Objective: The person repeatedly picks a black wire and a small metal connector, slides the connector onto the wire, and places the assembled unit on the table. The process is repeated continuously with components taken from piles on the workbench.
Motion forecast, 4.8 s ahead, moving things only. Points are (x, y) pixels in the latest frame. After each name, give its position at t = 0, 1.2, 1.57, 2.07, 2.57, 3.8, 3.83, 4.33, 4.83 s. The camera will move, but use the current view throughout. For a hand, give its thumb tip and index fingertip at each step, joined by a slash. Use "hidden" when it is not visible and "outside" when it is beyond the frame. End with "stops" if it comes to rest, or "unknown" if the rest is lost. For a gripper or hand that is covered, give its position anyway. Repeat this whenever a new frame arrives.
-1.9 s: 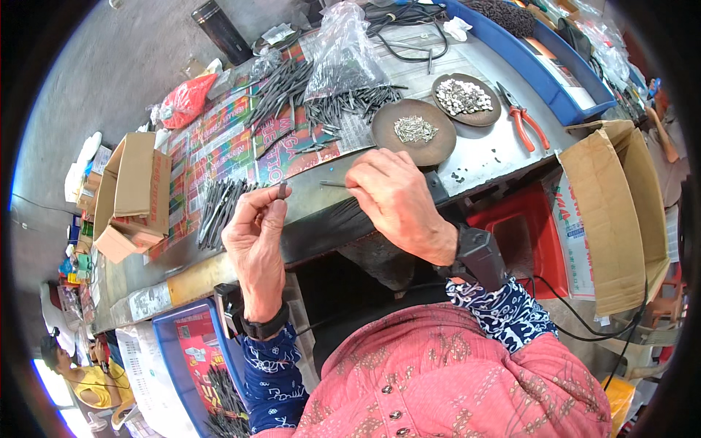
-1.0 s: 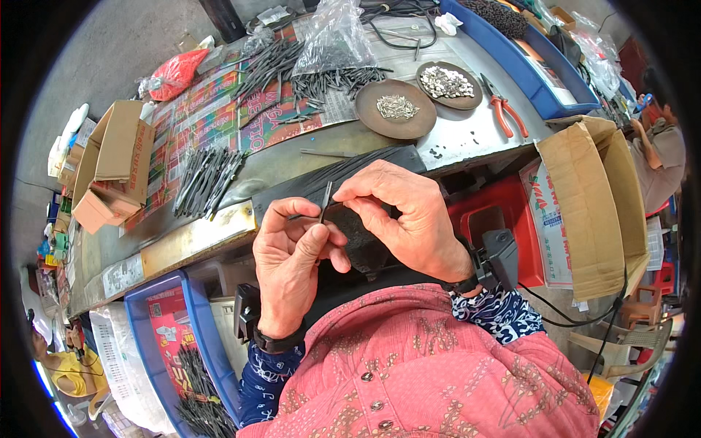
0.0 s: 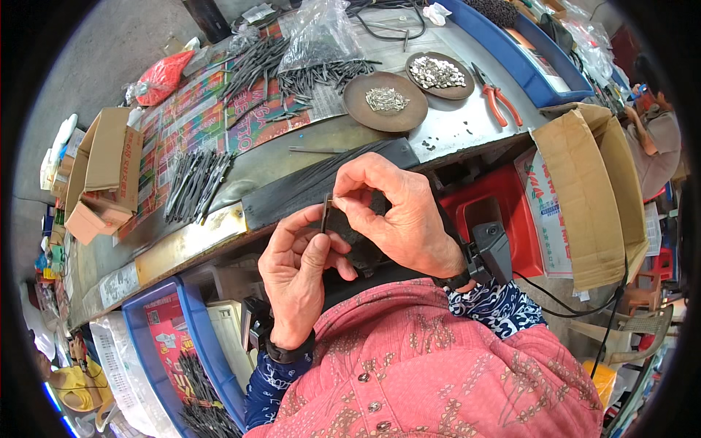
long black plastic strip: (324, 218) (326, 217) (328, 217) (327, 215) (335, 219) hidden hidden hidden (309, 211)
left hand: (324, 235)/(321, 208) (333, 233)/(325, 204) (332, 237)/(327, 204) (332, 231)/(326, 202) (336, 234)/(333, 207) (321, 207)/(318, 211) (320, 208)/(318, 212) (313, 215)/(311, 220) (307, 214)/(308, 219)
right hand: (344, 201)/(343, 188) (342, 201)/(347, 179) (341, 202)/(341, 178) (341, 197)/(342, 197) (342, 201)/(336, 195) (327, 117)/(324, 107) (323, 116)/(320, 106) (310, 113)/(313, 112) (325, 117)/(315, 107)

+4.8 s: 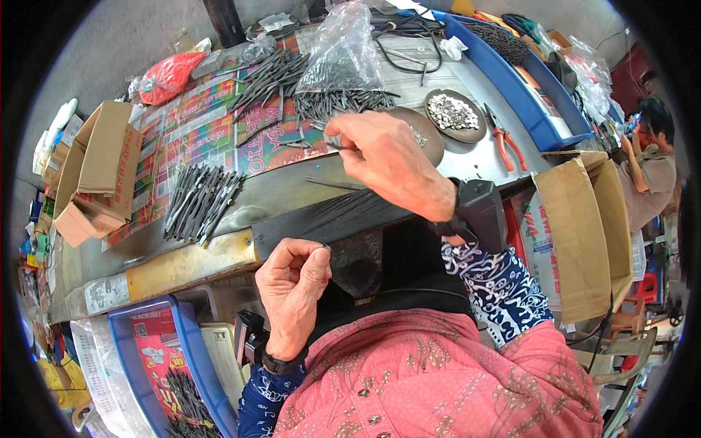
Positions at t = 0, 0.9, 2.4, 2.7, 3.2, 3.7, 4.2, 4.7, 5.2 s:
long black plastic strip: (325, 247) (347, 265) (333, 243) (324, 225) (322, 205) (330, 207) (335, 207) (337, 208) (326, 215)
red-handled pliers: (503, 138) (503, 138) (503, 138) (502, 135) (511, 140) (393, 207) (414, 202) (413, 218) (525, 144)
short black plastic piece: (332, 141) (355, 256) (338, 227) (328, 211) (321, 192) (332, 200) (339, 197) (339, 202) (326, 204)
left hand: (324, 250)/(323, 254) (340, 266)/(343, 269) (333, 246)/(334, 243) (326, 228)/(327, 223) (322, 210)/(322, 202) (328, 214)/(327, 206) (333, 212)/(331, 208) (334, 214)/(331, 210) (324, 220)/(324, 214)
right hand: (346, 150)/(337, 138) (362, 236)/(354, 231) (425, 188)/(428, 177) (493, 144)/(504, 134) (502, 143)/(516, 132) (377, 218)/(393, 192) (397, 215)/(404, 198) (386, 218)/(396, 207) (495, 148)/(508, 153)

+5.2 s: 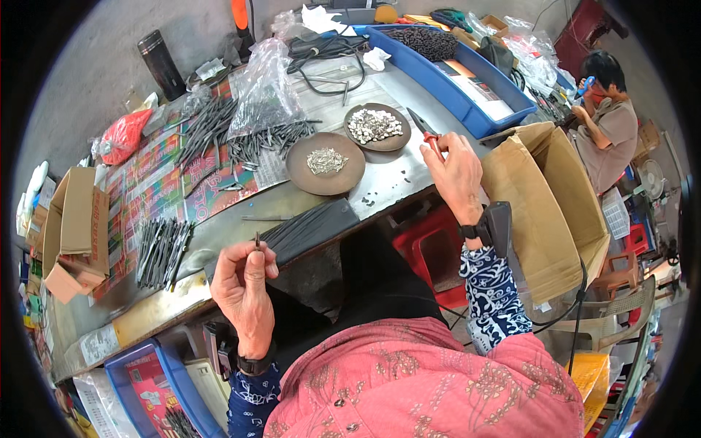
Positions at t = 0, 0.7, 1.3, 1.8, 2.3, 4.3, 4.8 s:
long black plastic strip: (259, 249) (268, 260) (282, 260) (284, 267) (288, 276) (279, 274) (281, 280)
short black plastic piece: (257, 239) (267, 248) (283, 242) (284, 246) (290, 256) (281, 255) (285, 261)
left hand: (257, 253)/(258, 248) (265, 261)/(266, 255) (279, 266)/(275, 257) (281, 272)/(278, 264) (286, 284)/(284, 271) (278, 283)/(276, 274) (280, 286)/(275, 277)
right hand: (423, 148)/(439, 150) (389, 148)/(405, 129) (383, 150)/(388, 147) (314, 257)/(311, 249) (298, 278)/(300, 271) (283, 273)/(289, 265) (288, 278)/(290, 279)

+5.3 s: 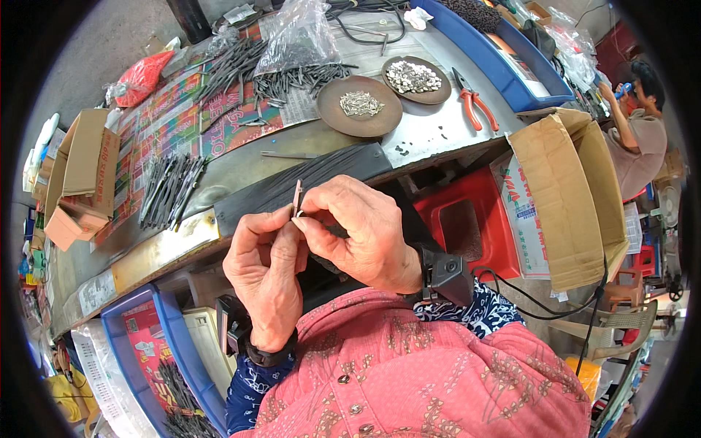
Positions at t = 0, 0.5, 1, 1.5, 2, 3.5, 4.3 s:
left hand: (292, 224)/(288, 214) (291, 225)/(287, 215) (291, 228)/(290, 221) (292, 231)/(289, 219) (295, 223)/(292, 218) (318, 182)/(322, 171) (322, 182)/(328, 168)
right hand: (301, 216)/(308, 204) (306, 205)/(312, 185) (284, 237)/(287, 168) (299, 214)/(317, 185) (289, 208)/(316, 212) (336, 159)/(352, 166) (335, 158)/(353, 163)

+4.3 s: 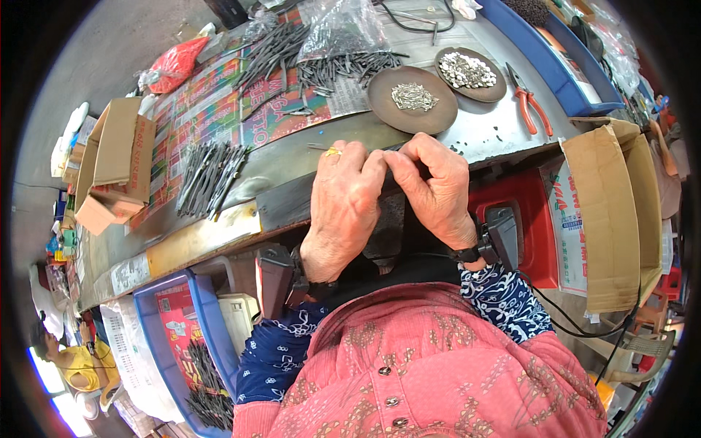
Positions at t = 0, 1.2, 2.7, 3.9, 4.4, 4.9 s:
long black plastic strip: (319, 147) (319, 147) (313, 181) (327, 179) (339, 209) (358, 229)
left hand: (370, 178)/(378, 165) (261, 161)/(264, 149) (286, 188)/(283, 177) (326, 179)/(319, 169) (335, 197)/(344, 188) (348, 210)/(360, 198)

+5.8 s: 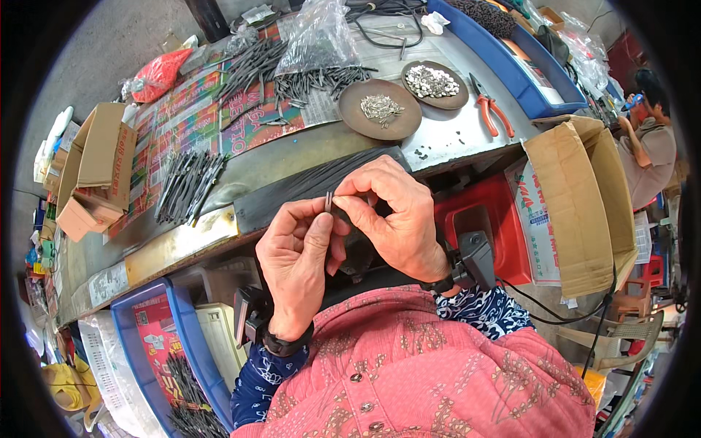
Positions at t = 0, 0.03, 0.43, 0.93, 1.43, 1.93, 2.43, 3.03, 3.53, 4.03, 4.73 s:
long black plastic strip: (329, 212) (329, 213) (330, 210) (333, 212) (331, 201) (300, 204) (290, 206) hidden hidden (318, 223) (316, 226)
short black plastic piece: hidden hidden hidden hidden hidden hidden hidden (286, 161) (311, 211) (319, 215) (319, 216)
left hand: (325, 214)/(328, 202) (325, 215)/(329, 202) (327, 216)/(329, 203) (330, 218)/(334, 208) (329, 205)/(333, 202) (297, 206)/(298, 213) (287, 210)/(287, 216) (275, 206)/(281, 216) (305, 217)/(310, 224) (313, 227)/(320, 230) (313, 228)/(318, 231)
right hand: (342, 200)/(348, 195) (341, 200)/(348, 194) (340, 198)/(344, 193) (340, 198)/(336, 189) (340, 195)/(337, 188) (300, 131)/(303, 124) (291, 123)/(291, 120) (299, 159)/(293, 152) (317, 206)/(315, 195) (316, 199)/(321, 195) (312, 198)/(317, 200)

